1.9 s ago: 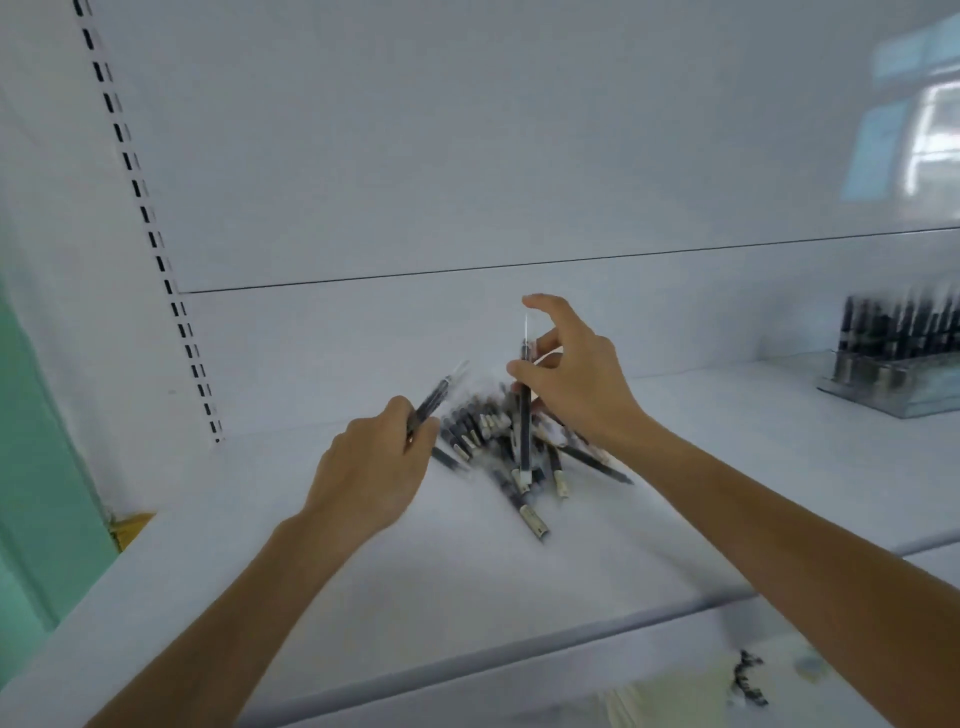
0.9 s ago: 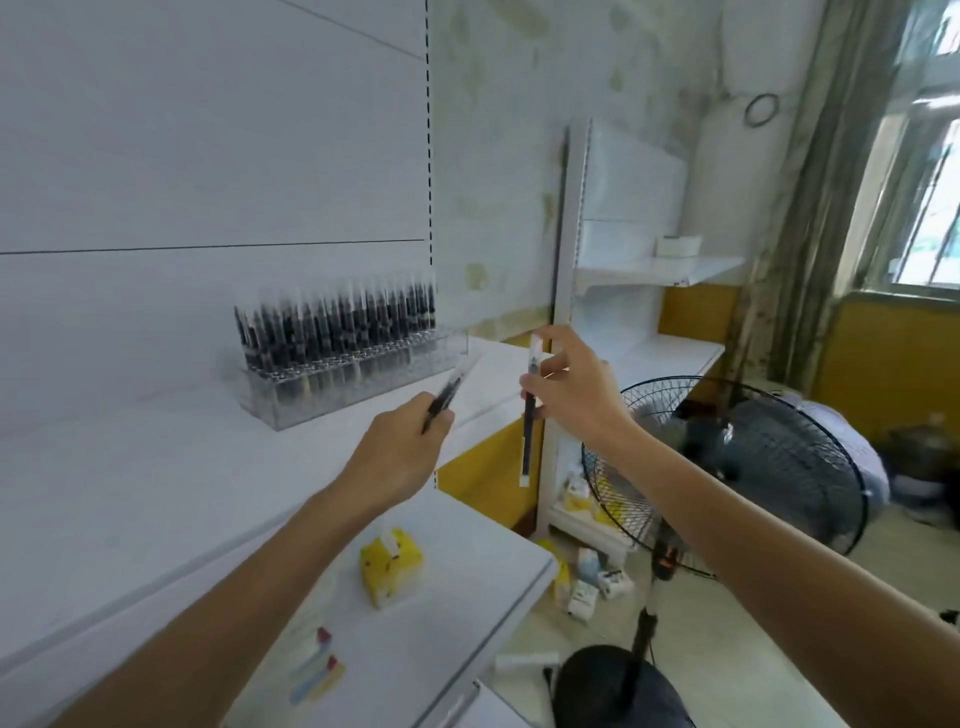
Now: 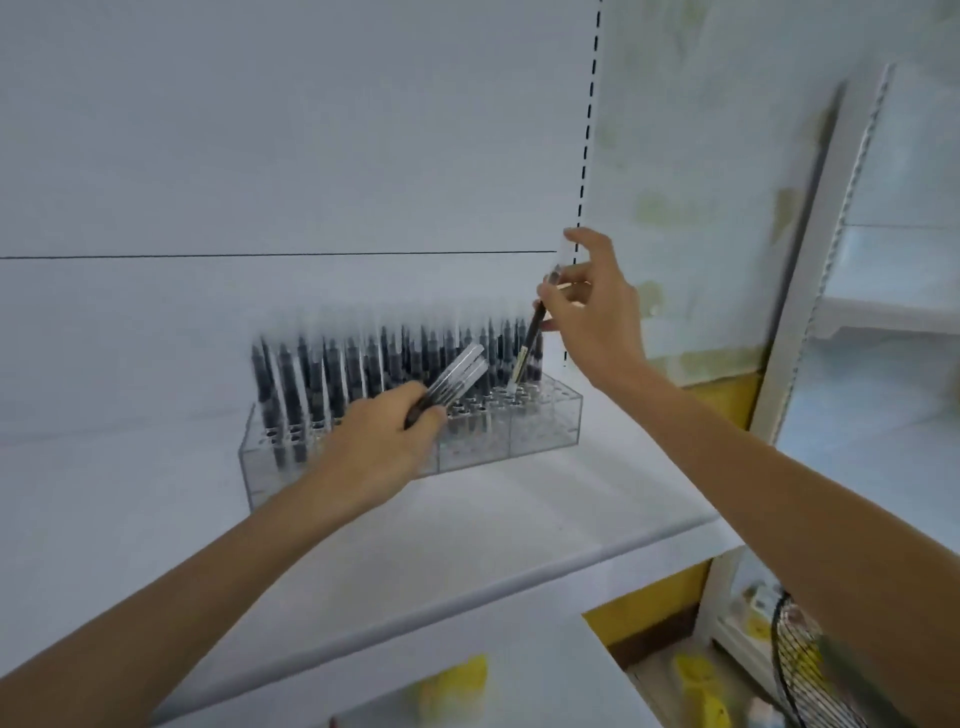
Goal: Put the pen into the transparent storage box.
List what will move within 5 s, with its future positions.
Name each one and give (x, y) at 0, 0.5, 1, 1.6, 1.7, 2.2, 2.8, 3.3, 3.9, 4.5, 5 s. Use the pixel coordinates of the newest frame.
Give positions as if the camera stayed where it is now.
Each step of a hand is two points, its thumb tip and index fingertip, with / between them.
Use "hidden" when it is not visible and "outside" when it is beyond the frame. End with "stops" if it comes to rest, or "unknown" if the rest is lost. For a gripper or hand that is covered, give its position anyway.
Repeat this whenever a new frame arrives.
black pen with clear cap: (535, 321) (501, 349) (499, 362) hidden hidden hidden hidden hidden hidden hidden hidden
black pens with clear caps: (442, 390) (462, 391) (467, 400) (488, 388) (488, 396) (490, 401) (504, 376) (556, 309) (540, 358) hidden hidden
black pen with clear cap: hidden hidden hidden (523, 334) (535, 298) (528, 321) hidden hidden hidden hidden hidden
left hand: (446, 398)/(431, 423) (481, 400)/(469, 428) (463, 413)/(478, 439) (498, 399)/(508, 416) (498, 405)/(504, 424) (495, 410)/(497, 418) (514, 383)/(517, 378) (553, 473)/(534, 457) (552, 467)/(531, 449) (121, 556)/(132, 534) unknown
right hand: (547, 284)/(563, 231) (496, 322)/(491, 274) (490, 347)/(488, 296) (523, 303)/(532, 250) (538, 269)/(551, 213) (524, 298)/(528, 249) (494, 360)/(498, 318) (558, 276)/(571, 229) (530, 339)/(534, 297) (236, 358)/(230, 349) outside

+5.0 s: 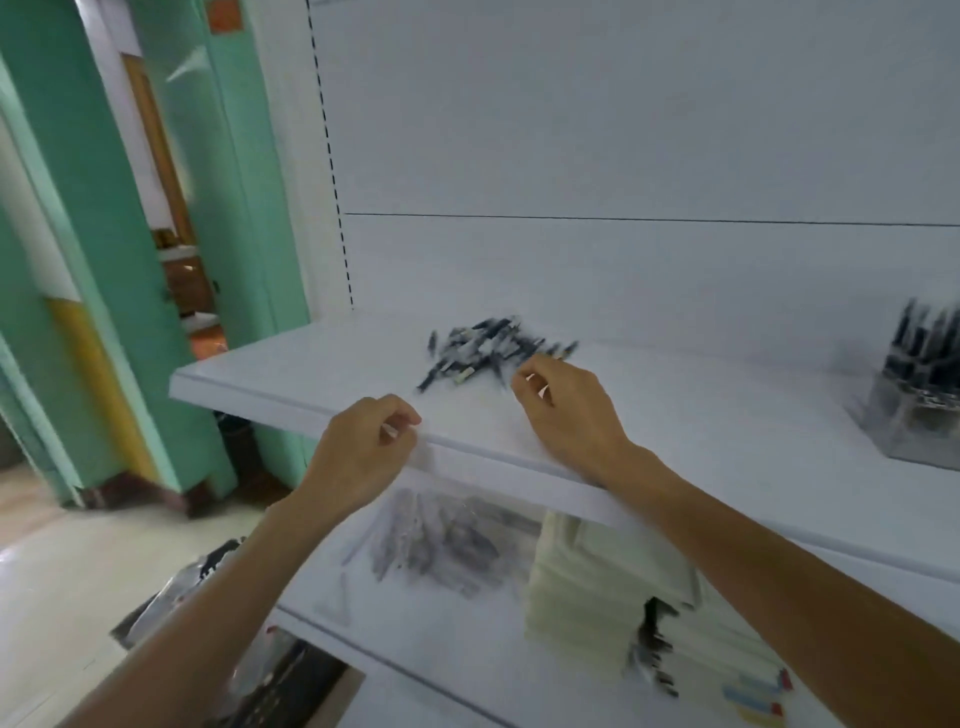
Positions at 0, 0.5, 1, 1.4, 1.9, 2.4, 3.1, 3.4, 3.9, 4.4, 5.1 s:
black pen with clear cap: hidden hidden hidden hidden (440, 294) (711, 377) outside outside outside outside outside
black pens with clear caps: hidden hidden hidden (391, 350) (373, 305) (580, 359) outside outside outside outside outside
left hand: (407, 429)/(422, 425) (408, 344)/(419, 343) (445, 341)/(452, 338) (397, 344)/(401, 342) (380, 317)/(372, 321) (584, 370)/(567, 375) outside outside outside outside outside
right hand: (516, 371)/(515, 381) (474, 292)/(471, 288) (459, 317)/(452, 321) (443, 336)/(451, 333) (439, 275)/(442, 278) (712, 344)/(760, 281) outside outside outside outside outside

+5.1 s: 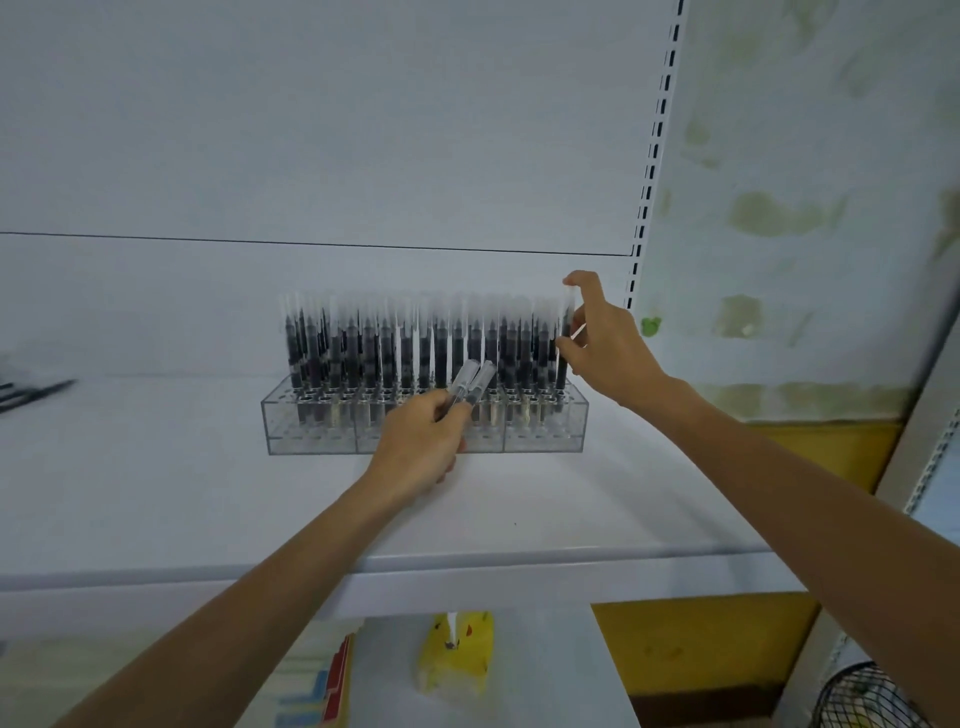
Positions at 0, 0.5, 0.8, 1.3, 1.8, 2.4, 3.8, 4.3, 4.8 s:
black pens with clear caps: (462, 392) (456, 403) (465, 406) (462, 407) (476, 412) (480, 412) (209, 407) (227, 364) (299, 304)
left hand: (465, 398)/(469, 428) (455, 409)/(461, 432) (461, 408)/(464, 424) (464, 412)/(466, 430) (479, 416)/(474, 423) (482, 416)/(475, 419) (206, 412)/(219, 431) (228, 370)/(244, 356) (262, 467)/(278, 447)
right hand: (566, 338)/(563, 284) (567, 335)/(560, 284) (571, 339)/(572, 289) (575, 339)/(572, 289) (569, 339)/(560, 288) (565, 354)/(554, 298) (279, 349)/(267, 288) (211, 337)/(229, 291) (290, 281)/(297, 230)

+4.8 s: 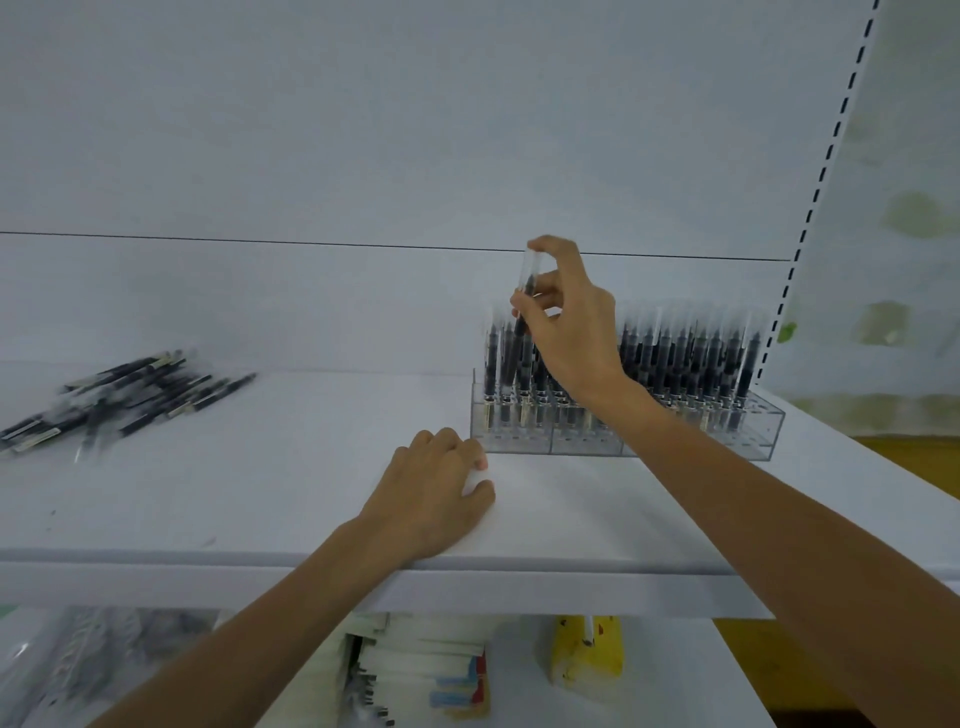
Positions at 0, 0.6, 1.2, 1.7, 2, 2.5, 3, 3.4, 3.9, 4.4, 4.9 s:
black pen with clear cap: hidden hidden hidden hidden hidden hidden hidden (73, 353) (105, 306) (426, 406) (685, 507)
black pens with clear caps: hidden outside outside outside outside outside outside outside outside (256, 373) (463, 408)
left hand: (489, 465)/(488, 446) (409, 442)/(413, 418) outside (29, 413)/(38, 394) (2, 401)/(9, 375) outside/(9, 345) (50, 382)/(27, 380) outside outside/(24, 349) (284, 402)/(264, 425) (476, 430)/(466, 469)
right hand: (518, 291)/(528, 242) (449, 302)/(441, 270) (52, 363)/(48, 350) (95, 333)/(92, 321) (93, 355)/(98, 347) (73, 384)/(67, 395) (68, 363)/(100, 362) (62, 349)/(92, 347) (94, 309)/(108, 291) (426, 388)/(424, 412) (680, 475)/(745, 372)

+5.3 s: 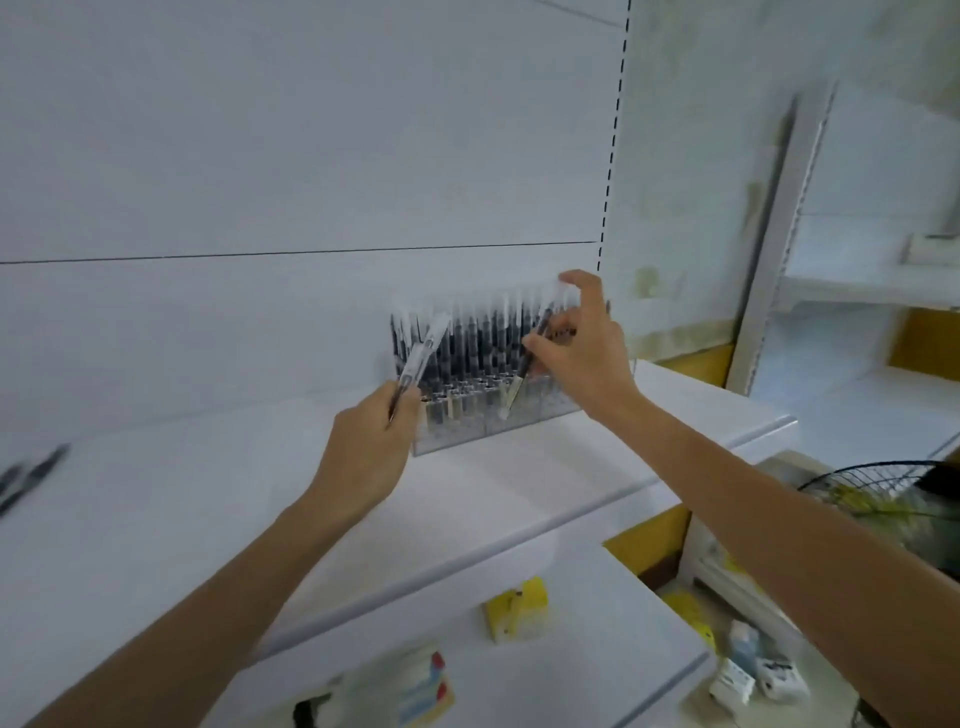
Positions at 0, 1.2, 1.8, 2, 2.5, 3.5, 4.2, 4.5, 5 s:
black pens with clear caps: (414, 368) (451, 372) (405, 412) (407, 415) (481, 382) (493, 359) hidden hidden hidden
black pen with clear cap: hidden (462, 342) (482, 316) (471, 345) hidden hidden hidden hidden hidden
left hand: (411, 380)/(410, 423) (448, 369)/(464, 391) (406, 405)/(410, 427) (408, 412)/(412, 432) (479, 396)/(489, 391) (497, 445)/(493, 438) (210, 508)/(232, 496) outside outside
right hand: (527, 333)/(555, 275) (460, 307)/(463, 265) (476, 290)/(479, 245) (465, 325)/(462, 282) (472, 380)/(466, 345) (480, 336)/(471, 296) (223, 393)/(211, 343) outside outside

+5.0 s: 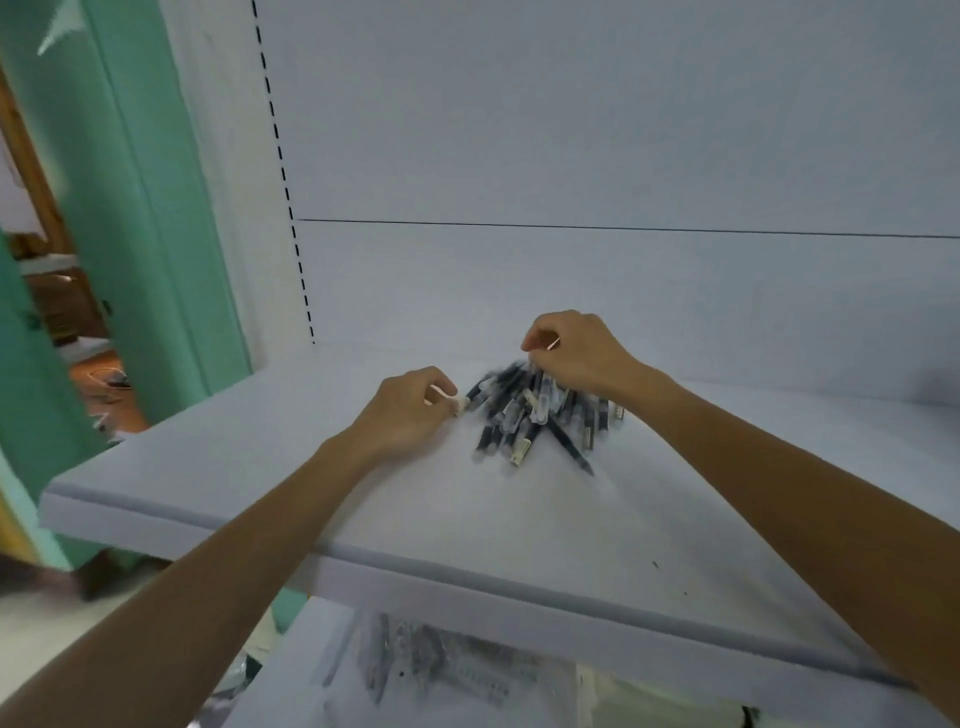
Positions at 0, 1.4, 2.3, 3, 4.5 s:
black pen with clear cap: hidden hidden (488, 312) outside outside
black pens with clear caps: hidden (456, 383) (391, 348) (944, 480) outside
left hand: (455, 396)/(458, 393) (461, 398)/(441, 394) (387, 350)/(393, 378) outside/(917, 525) outside
right hand: (539, 349)/(524, 349) (491, 358)/(494, 362) (482, 307)/(483, 312) outside outside

